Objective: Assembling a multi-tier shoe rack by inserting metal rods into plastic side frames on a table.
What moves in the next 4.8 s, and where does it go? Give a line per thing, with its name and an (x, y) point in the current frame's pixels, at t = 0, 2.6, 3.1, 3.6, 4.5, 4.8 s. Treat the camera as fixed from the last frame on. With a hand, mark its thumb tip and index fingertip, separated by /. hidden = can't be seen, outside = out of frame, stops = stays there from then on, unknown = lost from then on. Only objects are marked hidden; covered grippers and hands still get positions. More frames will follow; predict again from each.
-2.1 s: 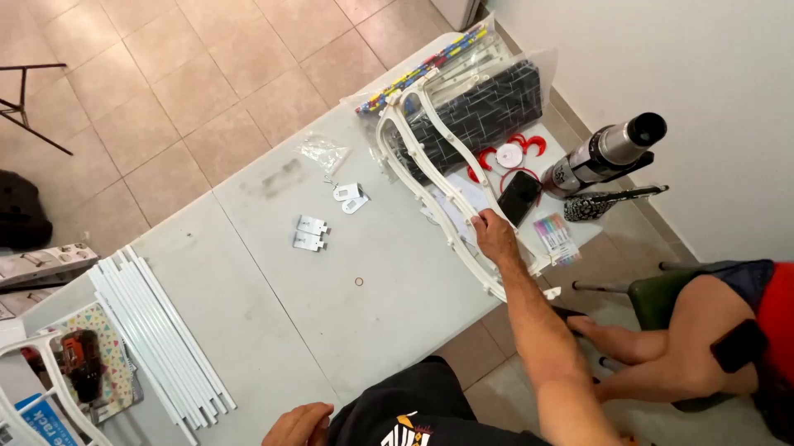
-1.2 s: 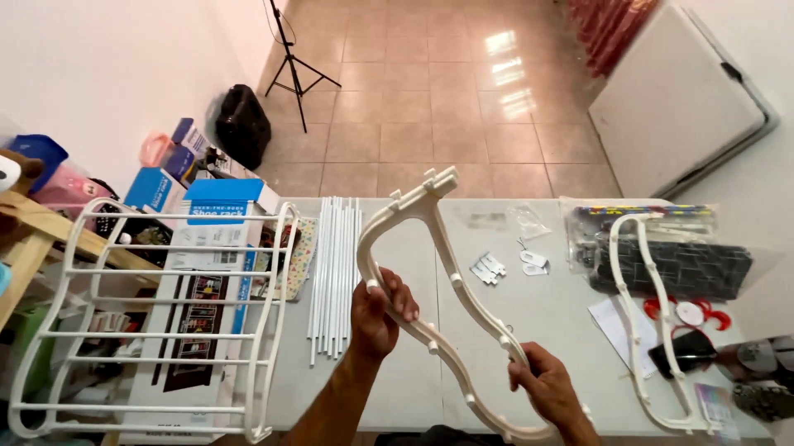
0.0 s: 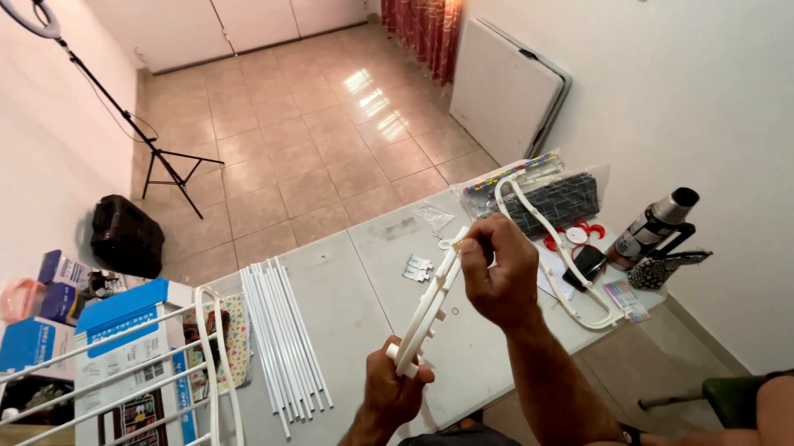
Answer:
white wavy plastic side frame: (428, 310) hidden hidden (432, 327) (499, 265) (528, 221)
white wavy plastic side frame: (423, 307) hidden hidden (431, 323) (498, 261) (527, 218)
tan rubber band: (457, 249) hidden hidden (506, 266) stops
tan rubber band: hidden hidden hidden hidden (637, 204) (614, 179)
right hand: (473, 238)/(471, 247) (475, 306)/(470, 306) (459, 310)/(462, 314) (523, 265)/(519, 258) (635, 227)/(636, 211) (601, 215)/(594, 190)

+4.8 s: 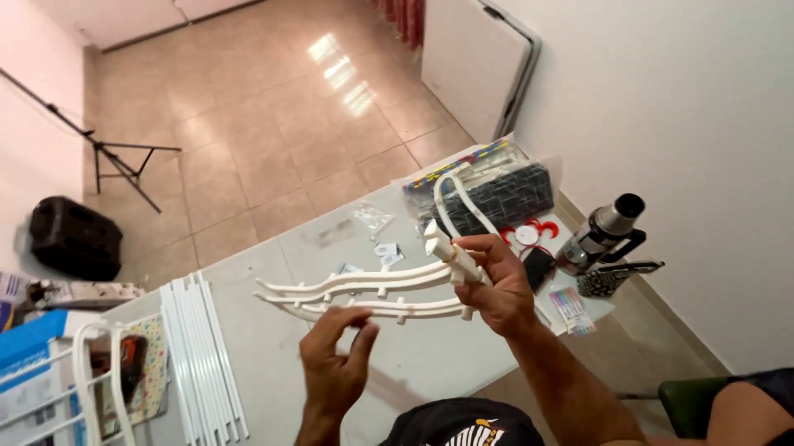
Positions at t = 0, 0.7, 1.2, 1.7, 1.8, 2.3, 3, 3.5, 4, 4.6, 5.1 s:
white wavy plastic side frame: (370, 295) (230, 391) (334, 370) (380, 372) (405, 370) (501, 343) (470, 361) (399, 371) (363, 403) (345, 392) (346, 384)
white wavy plastic side frame: (370, 291) (217, 400) (324, 379) (374, 376) (403, 371) (500, 335) (469, 352) (395, 366) (358, 398) (339, 389) (341, 380)
tan rubber band: (452, 258) (312, 346) (302, 357) hidden hidden hidden (444, 286) stops
left hand: (368, 323)/(369, 316) (304, 342)/(302, 348) (276, 360)/(285, 364) (358, 291)/(361, 297) (380, 281)/(382, 286) (430, 281)/(433, 278) (440, 349)/(447, 374) (369, 401)/(372, 416) (312, 438)/outside (295, 437)/(312, 440) (296, 426)/(313, 431)
right hand: (457, 287)/(458, 249) (327, 382)/(340, 332) (352, 388)/(364, 342) (407, 386)/(403, 348) (441, 392)/(434, 354) (566, 360)/(548, 335) (563, 340)/(556, 306) (470, 352)/(477, 332) outside/(369, 432) (338, 440)/(341, 434) (340, 432)/(345, 427)

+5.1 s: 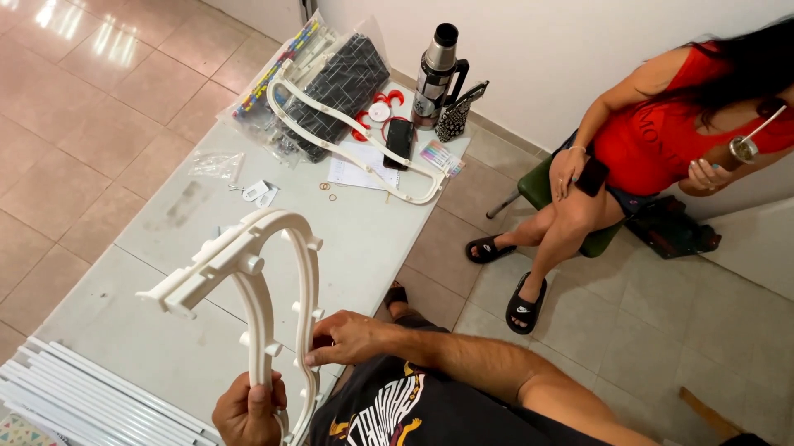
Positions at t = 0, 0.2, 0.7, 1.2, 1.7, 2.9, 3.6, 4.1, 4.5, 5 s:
white wavy plastic side frame: (285, 322) (281, 323) (261, 327) (276, 264) (320, 243) (294, 295) (299, 305) stops
white wavy plastic side frame: (278, 322) (274, 323) (252, 331) (114, 384) outside outside outside (110, 423) (201, 283) (307, 105)
left hand: (258, 384)/(279, 378) (255, 385)/(277, 380) (238, 384)/(270, 368) outside/(176, 417) outside outside outside outside/(151, 441) (204, 322)/(215, 306) (304, 339)/(308, 337)
right hand: (304, 361)/(308, 357) (303, 360)/(305, 356) (295, 335)/(298, 333) (327, 253)/(331, 248) (312, 229)/(325, 226) (295, 304)/(294, 306) (309, 322)/(317, 328) (292, 341)/(283, 331) (314, 272)/(321, 286) (353, 168)/(351, 165)

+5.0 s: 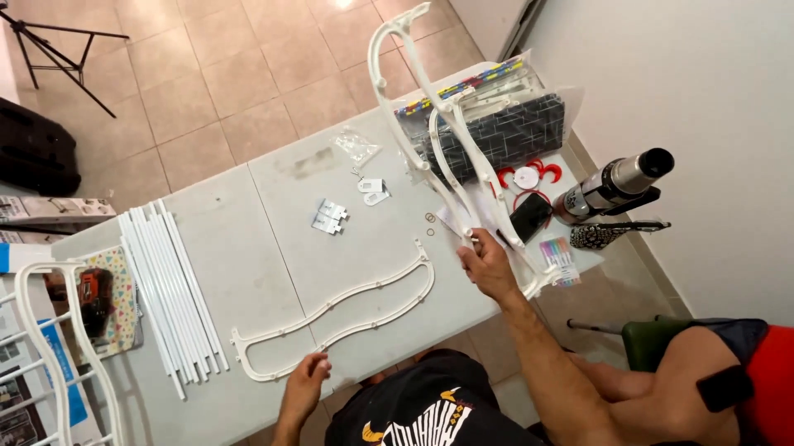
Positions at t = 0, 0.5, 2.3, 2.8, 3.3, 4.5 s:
white wavy plastic side frame: (457, 167) (487, 192) (463, 174) (467, 174) (464, 177) (459, 179)
left hand: (322, 365)/(328, 361) (322, 434)/(325, 437) unknown
right hand: (460, 251)/(461, 244) (476, 238)/(481, 235) (458, 213)/(461, 208) (462, 203)/(465, 192) (458, 225)/(467, 208) (361, 389)/(373, 372)

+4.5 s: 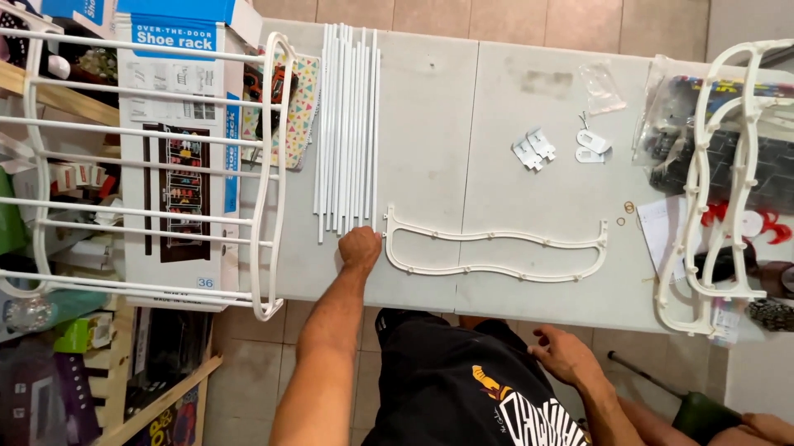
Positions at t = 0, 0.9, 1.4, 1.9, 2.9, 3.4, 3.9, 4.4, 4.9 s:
white wavy plastic side frame: (496, 251) (496, 251) (497, 255) (511, 250) (460, 243) (442, 233) (439, 226) (441, 231) (441, 253)
white metal rod: (376, 130) (534, 143) (536, 259) (561, 205) (565, 222) (609, 300) (614, 298) (636, 296) (642, 307)
left hand: (377, 234)/(370, 245) (436, 289)/(436, 292) (400, 255)/(391, 252) (445, 241)/(439, 234) (479, 235)/(504, 226) (457, 212)/(479, 223) (455, 207)/(479, 216) (489, 263)/(510, 242) (536, 303)/(482, 267)
right hand: (530, 347)/(536, 334) (504, 194)/(486, 203) (548, 322)/(547, 332) (570, 287)/(563, 276) (633, 312)/(607, 290) (627, 322)/(629, 306) (631, 318)/(636, 300) (653, 318)/(666, 304) (696, 343)/(694, 334)

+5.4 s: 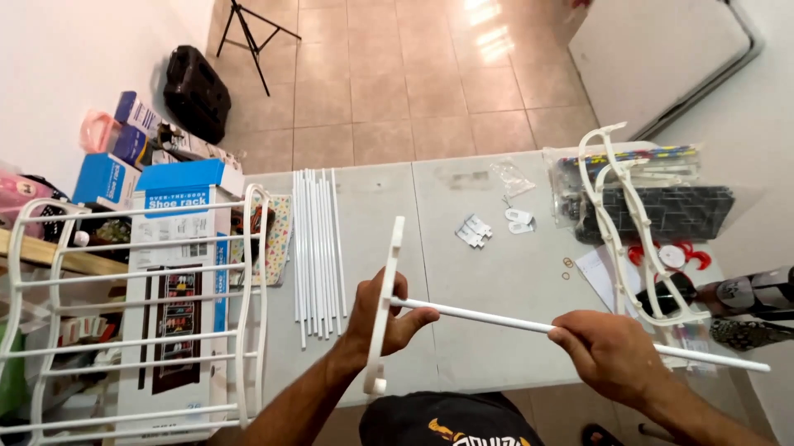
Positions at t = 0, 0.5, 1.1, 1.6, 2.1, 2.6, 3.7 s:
white wavy plastic side frame: (386, 305) (373, 316) (400, 359) (338, 402) outside outside (398, 288)
white metal rod: (581, 334) (588, 315) (596, 326) (477, 261) (395, 267) (406, 289) (571, 253)
white metal rod: (339, 242) (339, 242) (339, 242) (339, 242) (339, 242) (346, 220) (755, 341)
left hand: (438, 315)/(398, 304) (416, 303)/(403, 304) (412, 324)/(427, 330) (308, 370)/(324, 367) (245, 444)/(272, 440) (198, 444)/(228, 440) (403, 259)/(411, 260)
right hand: (553, 332)/(561, 343) (547, 313)/(562, 311) (546, 328)/(560, 329) (482, 346)/(486, 346) (368, 323)/(367, 320) (368, 283)/(367, 285) (747, 342)/(736, 318)

